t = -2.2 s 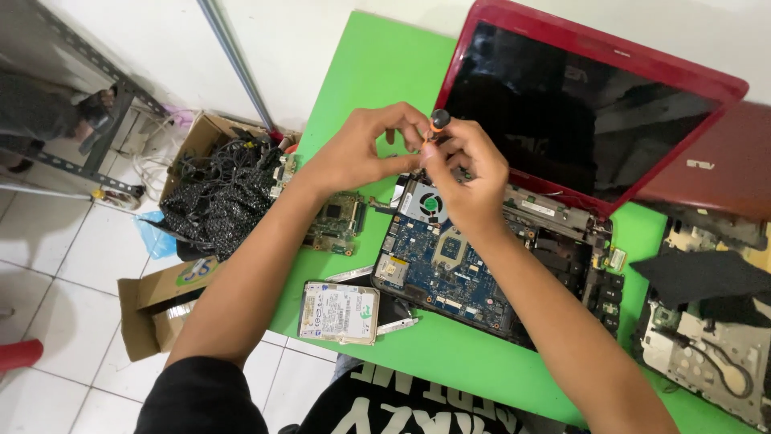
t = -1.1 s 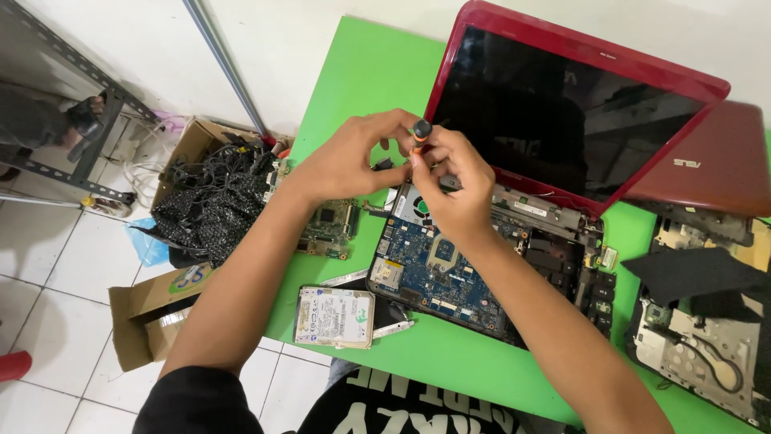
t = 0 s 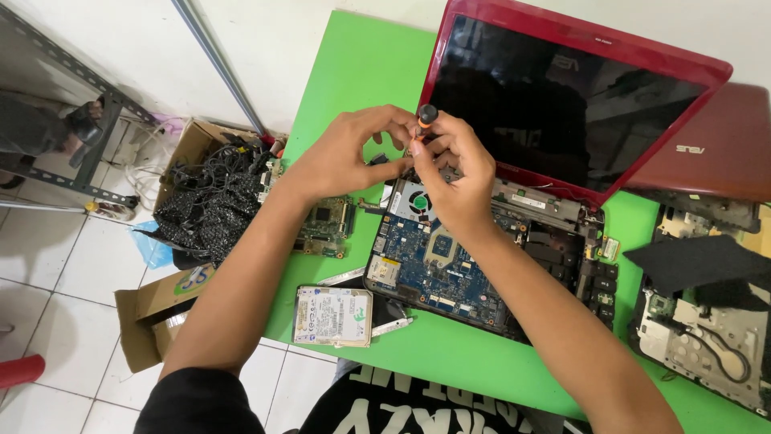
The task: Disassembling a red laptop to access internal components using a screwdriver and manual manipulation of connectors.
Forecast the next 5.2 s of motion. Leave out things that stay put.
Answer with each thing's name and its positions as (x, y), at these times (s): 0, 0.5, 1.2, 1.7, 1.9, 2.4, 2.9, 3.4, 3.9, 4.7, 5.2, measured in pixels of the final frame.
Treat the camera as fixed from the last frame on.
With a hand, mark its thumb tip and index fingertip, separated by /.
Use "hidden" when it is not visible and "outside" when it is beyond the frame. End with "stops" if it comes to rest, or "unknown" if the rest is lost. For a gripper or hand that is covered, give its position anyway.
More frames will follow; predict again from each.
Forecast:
orange and black screwdriver: (423, 125) (415, 135) (420, 135) (419, 139) (418, 133) (412, 139) (411, 142) (412, 142) (414, 137) (414, 139) (409, 142)
left hand: (410, 166)/(419, 131) (414, 169)/(415, 141) (412, 168)/(418, 136) (413, 167)/(412, 144) (409, 159)/(408, 140) (410, 164)/(412, 140) (409, 164)/(409, 142) (416, 168)/(408, 145) (407, 159)/(409, 148) (409, 166)/(408, 147) (409, 168)/(411, 131)
right hand: (416, 142)/(423, 116) (413, 149)/(412, 125) (417, 138)/(418, 96) (421, 129)/(412, 96) (424, 130)/(410, 95) (422, 132)/(415, 100) (412, 141)/(408, 104) (411, 139)/(410, 103) (418, 134)/(410, 104) (406, 140)/(402, 117) (414, 137)/(399, 112)

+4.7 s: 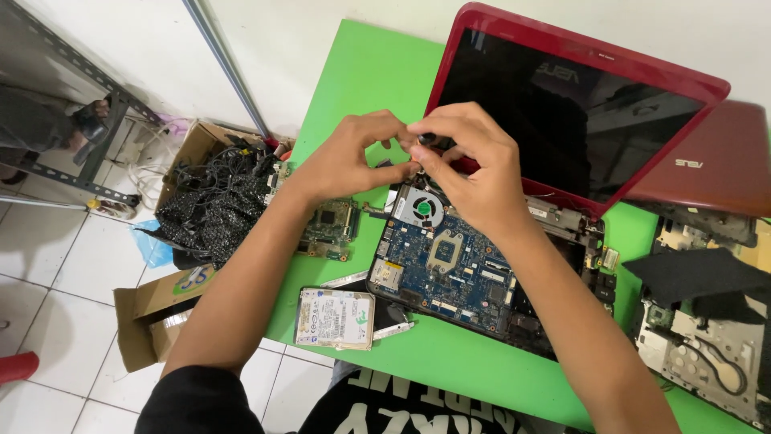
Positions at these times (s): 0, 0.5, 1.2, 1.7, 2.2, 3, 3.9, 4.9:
orange and black screwdriver: (423, 145) (418, 147) (419, 141) (423, 142) (425, 140) (705, 123) outside outside
left hand: (417, 171)/(416, 152) (416, 173)/(420, 137) (417, 176)/(422, 135) (416, 166)/(422, 134) (416, 163)/(419, 141) (469, 171)/(474, 165) (641, 215)/(654, 184) (699, 265)/(708, 238)
right hand: (415, 146)/(412, 123) (423, 143)/(409, 118) (410, 148)/(407, 118) (428, 137)/(431, 96) (429, 136)/(437, 93) outside outside outside

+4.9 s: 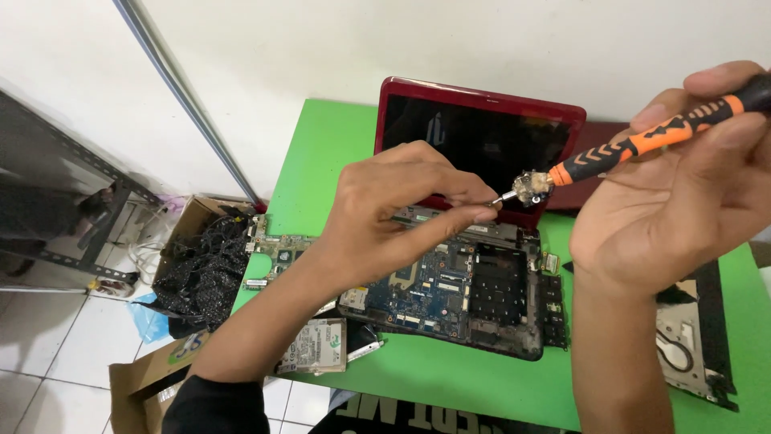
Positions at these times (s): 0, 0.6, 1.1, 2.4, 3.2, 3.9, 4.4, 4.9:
orange and black screwdriver: (638, 143) (629, 140) (608, 134) (468, 199) (467, 161) (455, 167) stops
left hand: (491, 215)/(491, 197) (487, 206)/(483, 194) (473, 194)/(473, 184) (439, 169)/(440, 158) (442, 174)/(452, 158) (446, 162)/(444, 155) (444, 163)/(441, 145) (438, 161)/(438, 140)
right hand: (745, 121)/(713, 110) (729, 119)/(741, 65) (698, 98)/(695, 84) (452, 214)/(445, 213) (471, 167)/(451, 158) (461, 177)/(438, 175) (459, 177)/(439, 172) (455, 180)/(436, 171)

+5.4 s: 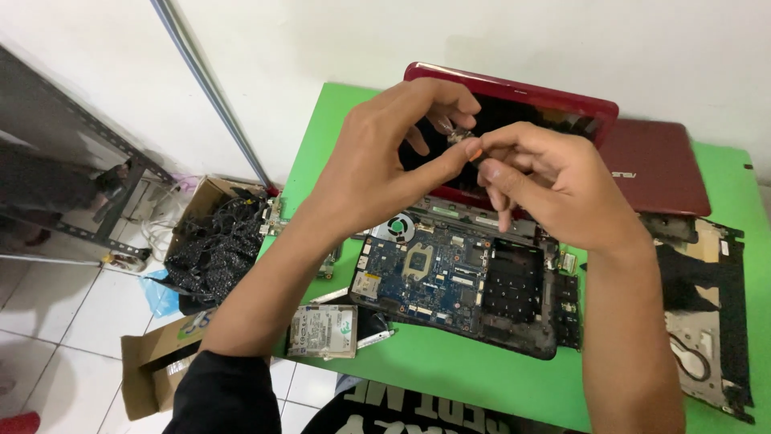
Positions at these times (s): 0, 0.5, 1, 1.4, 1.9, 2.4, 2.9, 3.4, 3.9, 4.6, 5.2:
orange and black screwdriver: (478, 154) (479, 182) (443, 163) (422, 162) (423, 166) (415, 172) (416, 171) (411, 172) (403, 172) stops
left hand: (475, 144)/(475, 111) (390, 173)/(377, 180) (382, 226)/(374, 206) (392, 240)/(379, 204) (388, 209)/(385, 196) (387, 203)/(387, 198) (385, 199)/(385, 193) (384, 190)/(383, 185) (399, 154)/(423, 155) (413, 175)/(404, 149) (411, 174)/(395, 174)
right hand: (485, 171)/(467, 155) (478, 188)/(466, 176) (439, 172)/(441, 159) (417, 172)/(421, 157) (419, 165)/(412, 162) (412, 169)/(408, 168) (411, 170)/(406, 170) (403, 174)/(401, 174) (398, 181)/(399, 175) (400, 187)/(392, 172) (403, 172)/(401, 154)

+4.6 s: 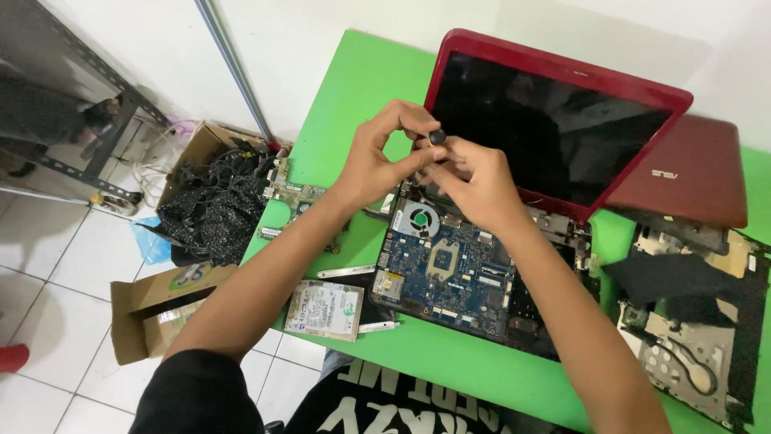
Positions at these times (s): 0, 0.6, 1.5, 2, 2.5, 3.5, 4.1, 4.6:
left hand: (446, 156)/(441, 124) (445, 154)/(427, 153) (442, 164)/(435, 138) (437, 168)/(434, 152) (431, 167)/(427, 166) (433, 171)/(433, 162) (429, 164)/(431, 154) (430, 172)/(431, 158)
right hand: (427, 166)/(420, 148) (439, 152)/(439, 131) (442, 146)/(447, 137) (438, 148)/(442, 140) (438, 148)/(443, 138) (440, 143)/(453, 136) (439, 146)/(438, 136) (441, 144)/(443, 137)

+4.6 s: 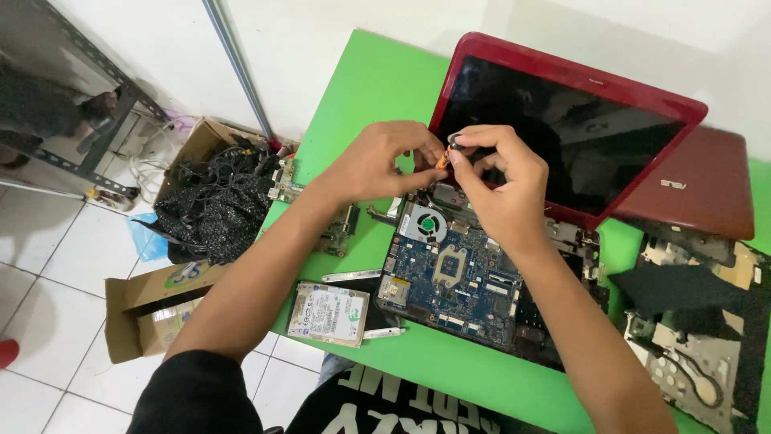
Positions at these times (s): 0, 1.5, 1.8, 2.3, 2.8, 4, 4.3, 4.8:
orange and black screwdriver: (446, 156) (447, 161) (445, 154) (446, 156) (459, 151) (502, 129) (505, 126) (516, 128)
left hand: (441, 176)/(443, 163) (446, 179)/(441, 163) (442, 175)/(441, 164) (444, 175)/(443, 162) (447, 177)/(445, 161) (451, 161)/(452, 152) (450, 161)/(455, 153) (451, 149)/(453, 138)
right hand: (454, 149)/(457, 142) (450, 150)/(460, 144) (448, 155)/(456, 143) (457, 151)/(460, 141) (473, 142)/(480, 129) (543, 111)/(553, 104) (547, 109)/(557, 102) (571, 102)/(589, 91)

